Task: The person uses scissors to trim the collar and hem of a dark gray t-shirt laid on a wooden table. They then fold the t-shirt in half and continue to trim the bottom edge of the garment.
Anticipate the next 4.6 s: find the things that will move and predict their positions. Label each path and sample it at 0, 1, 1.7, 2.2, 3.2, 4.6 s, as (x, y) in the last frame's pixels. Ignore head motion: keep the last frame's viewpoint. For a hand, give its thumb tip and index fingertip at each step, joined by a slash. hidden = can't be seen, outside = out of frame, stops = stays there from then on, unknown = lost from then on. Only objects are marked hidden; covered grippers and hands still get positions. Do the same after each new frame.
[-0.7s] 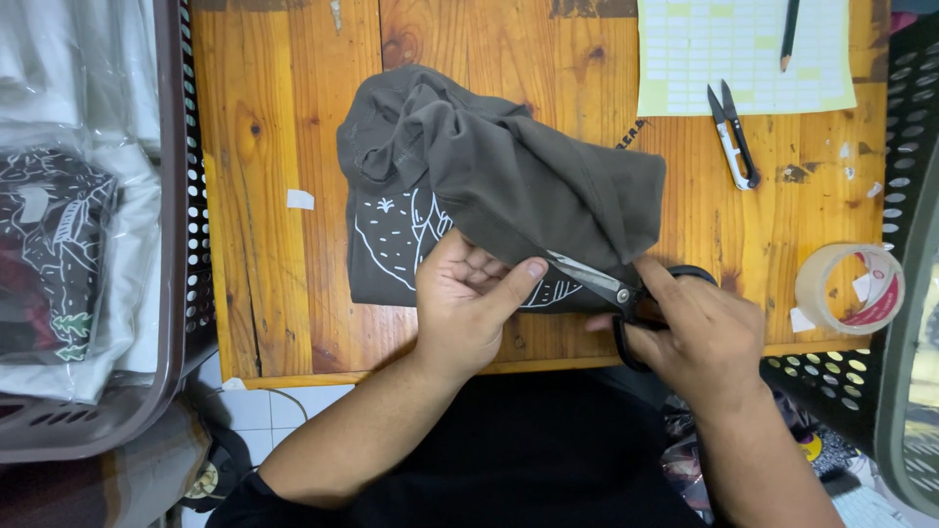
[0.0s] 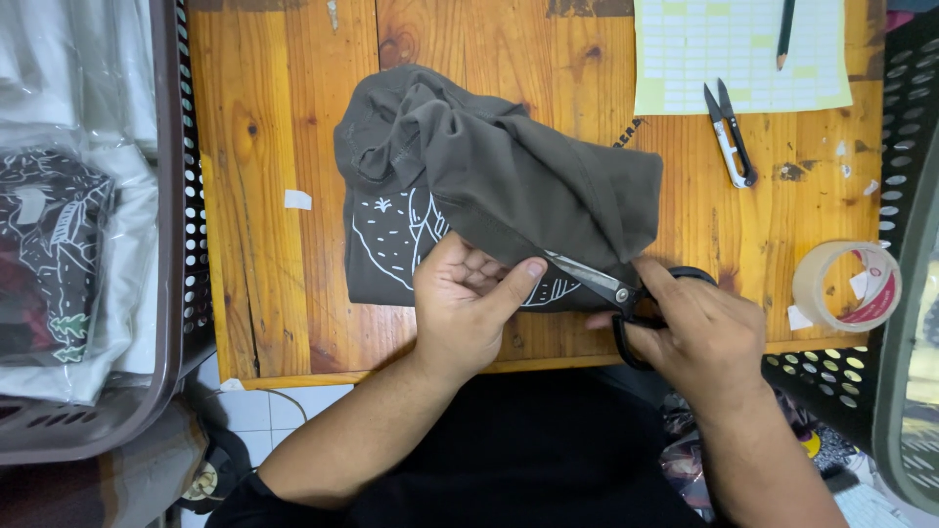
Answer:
left hand: (535, 267)/(514, 250) (537, 266)/(534, 274) (540, 267)/(497, 303) (541, 267)/(506, 301) (540, 269)/(518, 294) (540, 266)/(486, 308)

